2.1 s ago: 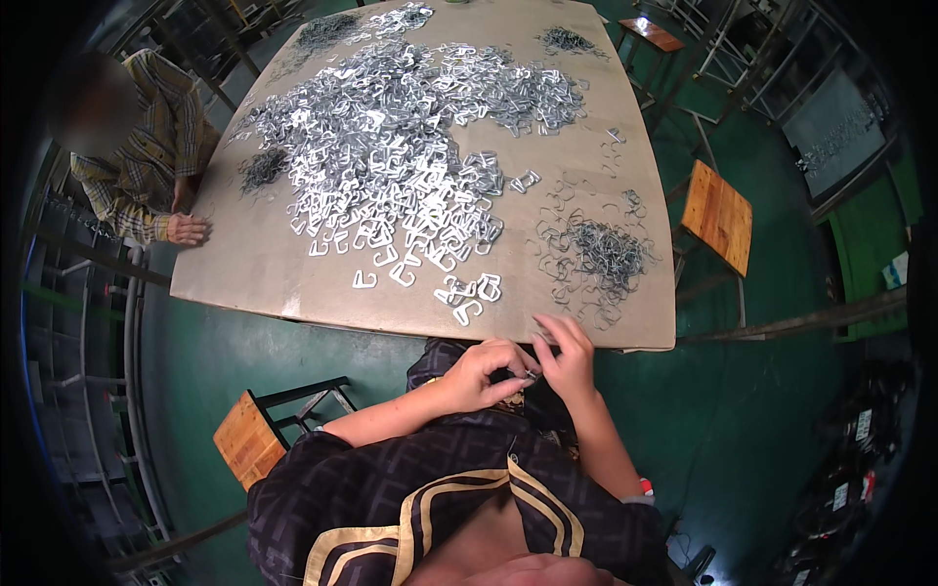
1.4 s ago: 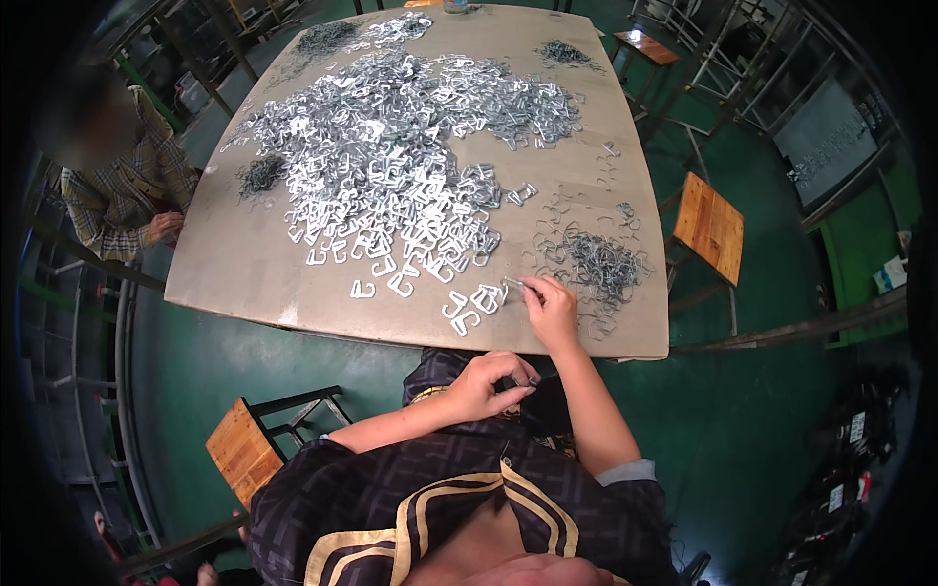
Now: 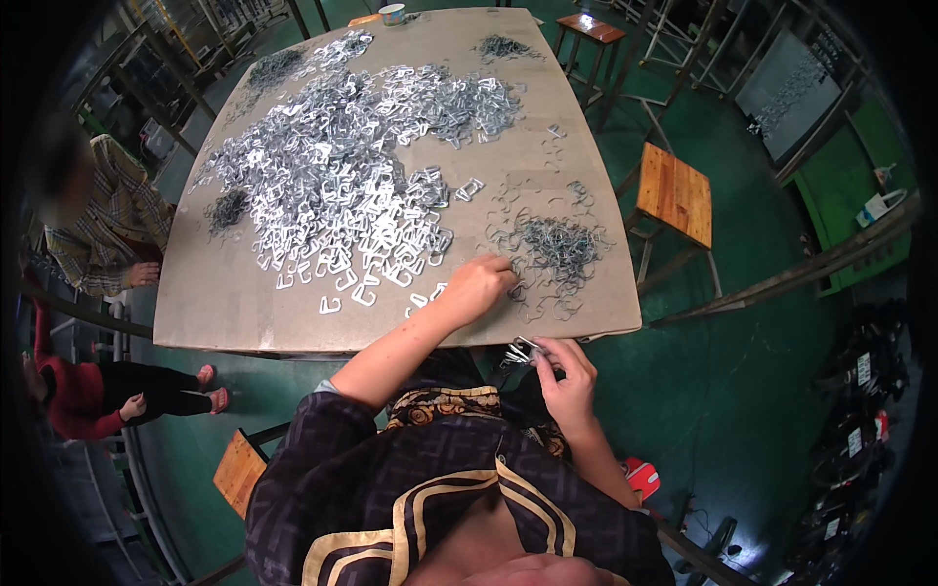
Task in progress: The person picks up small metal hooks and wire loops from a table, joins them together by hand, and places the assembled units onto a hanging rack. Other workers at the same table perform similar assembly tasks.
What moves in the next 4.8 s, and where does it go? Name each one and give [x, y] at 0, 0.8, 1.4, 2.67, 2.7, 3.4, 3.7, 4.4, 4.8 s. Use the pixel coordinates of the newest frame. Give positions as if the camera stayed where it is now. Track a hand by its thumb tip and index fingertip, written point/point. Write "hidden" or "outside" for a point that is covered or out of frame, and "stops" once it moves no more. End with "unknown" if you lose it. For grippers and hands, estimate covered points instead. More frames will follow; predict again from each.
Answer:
chain of linked metal hooks and wire loops: [519, 355] [510, 356] [504, 358] [492, 364] [490, 361] [496, 353] [507, 356] [515, 354] [507, 355]
silver metal hook: [526, 346] [513, 351] [507, 350] hidden hidden hidden hidden hidden hidden
silver metal hook: [439, 294] [439, 294] [439, 294] [439, 294] [439, 294] [490, 323] [504, 336] [520, 345] hidden
left hand: [509, 291]/[509, 286] [503, 290]/[499, 284] [484, 298]/[487, 294] [492, 373]/[490, 365] [489, 371]/[486, 364] [495, 363]/[491, 355] [506, 367]/[502, 359] [505, 291]/[503, 289] [503, 349]/[498, 344]
right hand: [538, 357]/[538, 341] [522, 364]/[524, 343] [516, 364]/[517, 341] [489, 320]/[480, 301] [480, 316]/[469, 297] [507, 333]/[508, 331] [521, 351]/[522, 345] [533, 359]/[537, 353] [518, 360]/[520, 351]

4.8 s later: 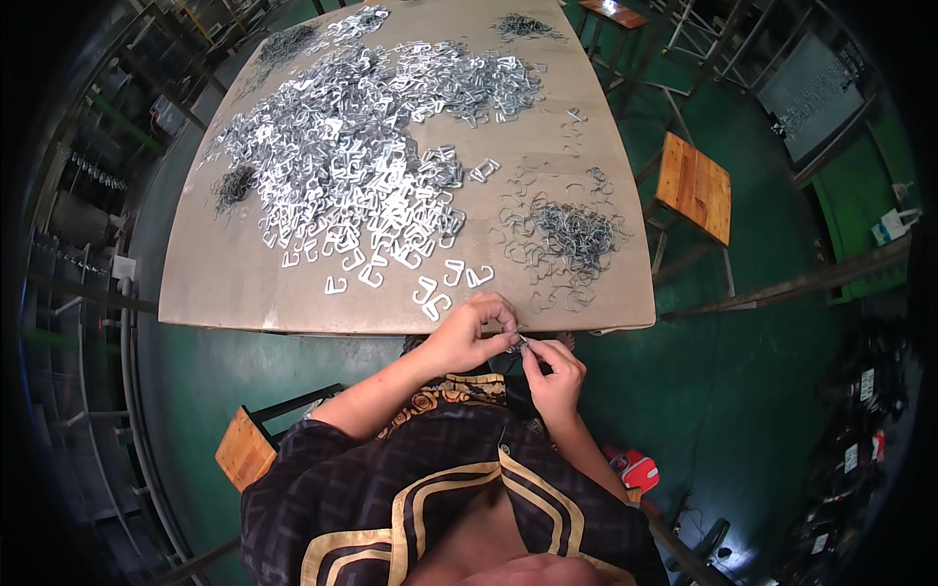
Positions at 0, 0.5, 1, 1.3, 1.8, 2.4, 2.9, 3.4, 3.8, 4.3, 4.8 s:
chain of linked metal hooks and wire loops: [516, 344] [494, 349] [488, 350] [486, 347] [484, 341] [507, 345] [525, 356] [527, 353] [518, 351] [515, 345] [515, 341]
silver metal hook: [478, 275] [478, 275] [478, 275] [478, 274] [500, 295] [511, 341] hidden hidden hidden hidden hidden
left hand: [512, 339]/[507, 332] [500, 355]/[497, 349] [494, 355]/[490, 349] [494, 355]/[491, 347] [489, 349]/[485, 341] [486, 326]/[488, 313] [482, 258]/[484, 249] [506, 218]/[504, 214] [488, 221]/[489, 220] [490, 222]/[487, 215] [507, 338]/[505, 336]
right hand: [527, 350]/[529, 341] [499, 305]/[506, 286] [484, 287]/[490, 269] [485, 287]/[489, 266] [507, 308]/[496, 291] [529, 352]/[534, 306] [543, 364]/[554, 328] [540, 360]/[551, 325] [530, 357]/[541, 324] [526, 350]/[538, 321] [523, 346]/[538, 321]

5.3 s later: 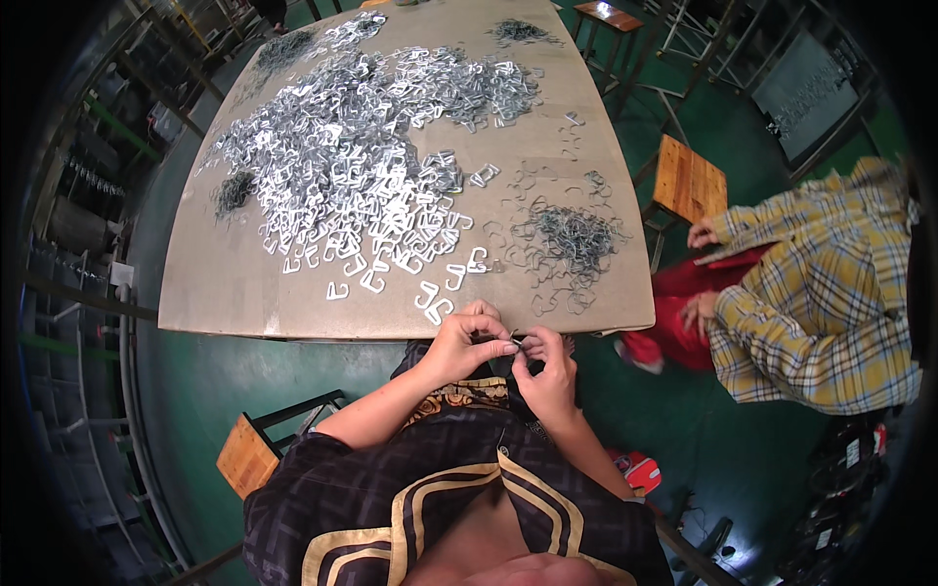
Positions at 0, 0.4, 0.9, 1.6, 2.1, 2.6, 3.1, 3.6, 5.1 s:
chain of linked metal hooks and wire loops: [516, 344] [501, 352] [498, 355] [498, 353] [495, 351] [498, 350] [498, 345] [512, 343] [534, 355]
silver metal hook: [476, 261] [476, 261] [476, 261] [478, 265] [492, 263] [492, 271] [495, 278] [518, 327] [545, 350]
left hand: [510, 346]/[503, 342] [508, 358]/[505, 352] [512, 364]/[506, 359] [517, 363]/[511, 355] [514, 358]/[509, 351] [517, 357]/[510, 352] [514, 351]/[509, 345] [524, 351]/[515, 342] [531, 285]/[528, 278]
right hand: [518, 353]/[529, 328] [515, 290]/[521, 272] [495, 267]/[500, 263] [485, 246]/[487, 244] [492, 246]/[497, 249] [500, 269]/[498, 264] [505, 259]/[512, 272] [526, 326]/[536, 330] [549, 359]/[556, 355]

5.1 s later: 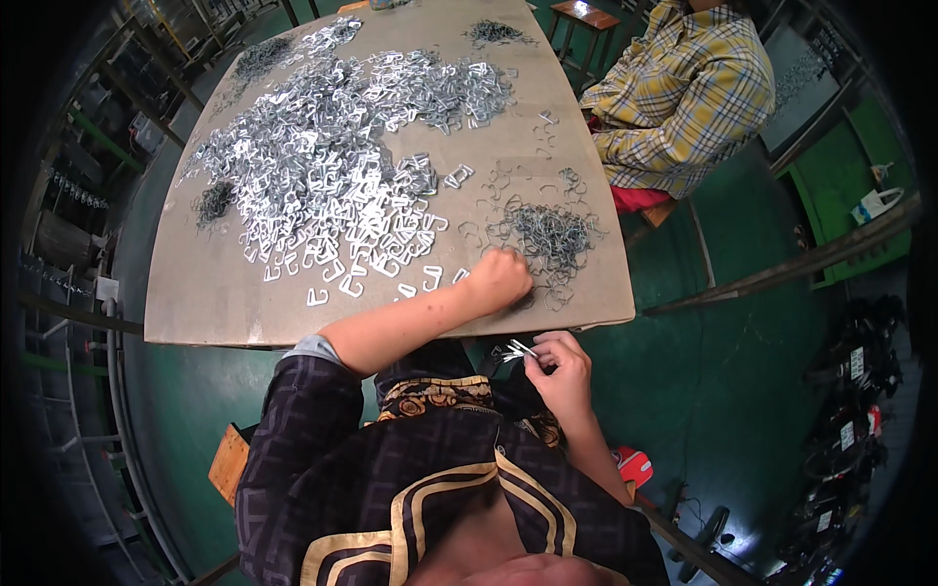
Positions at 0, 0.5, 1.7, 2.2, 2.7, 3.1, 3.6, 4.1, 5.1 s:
chain of linked metal hooks and wire loops: [513, 353] [506, 350] [487, 352] [471, 361] [479, 362] [473, 342] [498, 338] [500, 353] [494, 348]
silver metal hook: [460, 277] [460, 277] [460, 277] [466, 291] [464, 298] [472, 307] [497, 330] [500, 347] hidden
left hand: [508, 284]/[505, 277] [507, 285]/[504, 285] [486, 360]/[476, 353] [483, 368]/[476, 359] [484, 369]/[477, 360] [481, 350]/[476, 340] [477, 332]/[475, 327] [481, 248]/[478, 247] [491, 353]/[488, 344]
right hand: [529, 357]/[536, 353] [516, 352]/[522, 348] [494, 311]/[497, 294] [470, 290]/[476, 277] [482, 306]/[484, 294] [491, 313]/[497, 307] [515, 343]/[522, 337] [514, 361]/[520, 355] [497, 356]/[504, 348]

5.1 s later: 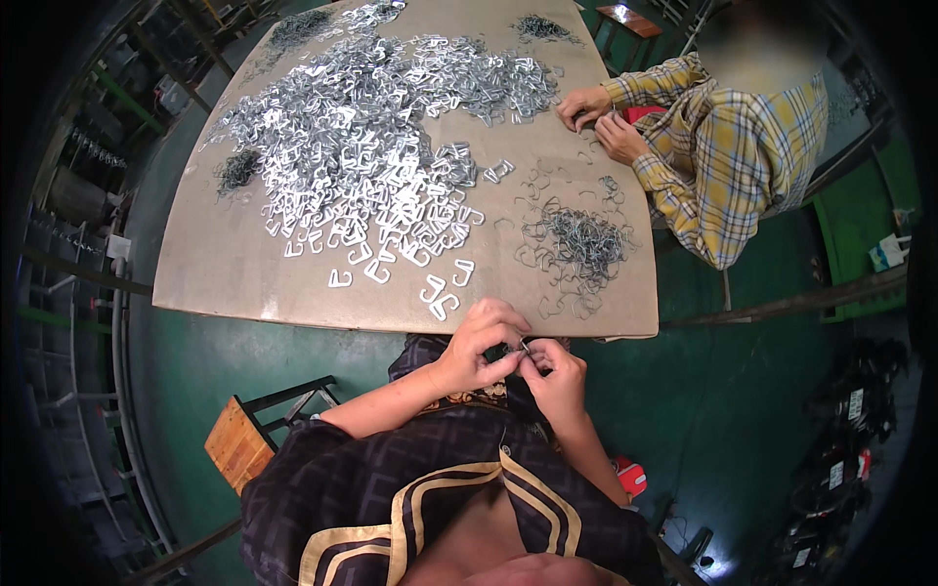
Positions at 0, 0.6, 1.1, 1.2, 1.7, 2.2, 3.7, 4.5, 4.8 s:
chain of linked metal hooks and wire loops: [519, 350] [503, 368] [502, 368] [500, 366] [520, 350] [535, 343] [538, 350] [524, 353] [515, 361]
silver metal hook: [462, 272] [462, 272] [458, 273] [458, 269] [527, 318] [552, 332] [541, 340] hidden hidden
silver metal hook: [432, 289] [432, 289] [432, 289] [432, 289] [432, 289] [432, 289] [478, 290] stops
silver metal hook: [444, 306] [444, 306] [444, 306] [444, 306] [444, 306] hidden [503, 292] stops
left hand: [516, 355]/[515, 346] [504, 373]/[506, 368] [505, 369]/[505, 363] [505, 369]/[507, 363] [519, 358]/[519, 350] [513, 324]/[519, 315] [476, 296]/[473, 292] [522, 358]/[518, 352] [515, 365]/[514, 360]
right hand: [520, 358]/[528, 350] [476, 278]/[462, 261] [476, 281]/[467, 269] [479, 281]/[468, 266] [539, 328]/[532, 310] [563, 344]/[561, 329] [548, 356]/[555, 330] [532, 361]/[542, 334] [516, 320]/[524, 295]

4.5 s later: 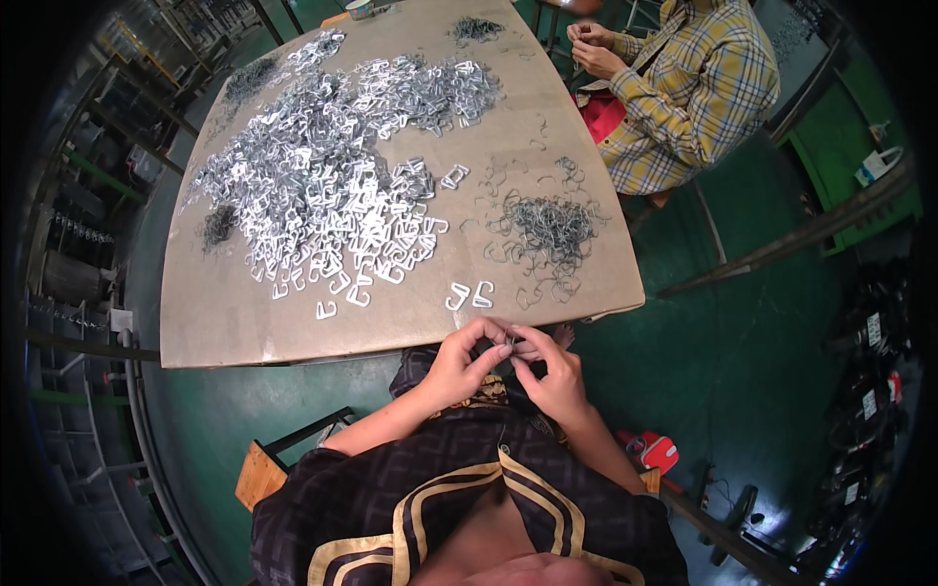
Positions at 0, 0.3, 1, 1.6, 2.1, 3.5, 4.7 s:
chain of linked metal hooks and wire loops: [509, 347] [501, 356] [491, 350] [509, 332] [520, 347] [566, 354] hidden
silver metal hook: [482, 294] [482, 294] [490, 286] [508, 318] [528, 331] hidden hidden
left hand: [507, 352]/[502, 347] [502, 361]/[500, 356] [498, 357]/[496, 349] [516, 338]/[511, 329] [472, 224]/[472, 223] [584, 347]/[585, 338] [593, 303]/[599, 295]
right hand: [519, 354]/[522, 325] [499, 317]/[502, 291] [500, 288]/[501, 279] [529, 326]/[531, 313] [545, 341]/[547, 331] [582, 352]/[604, 331] unknown

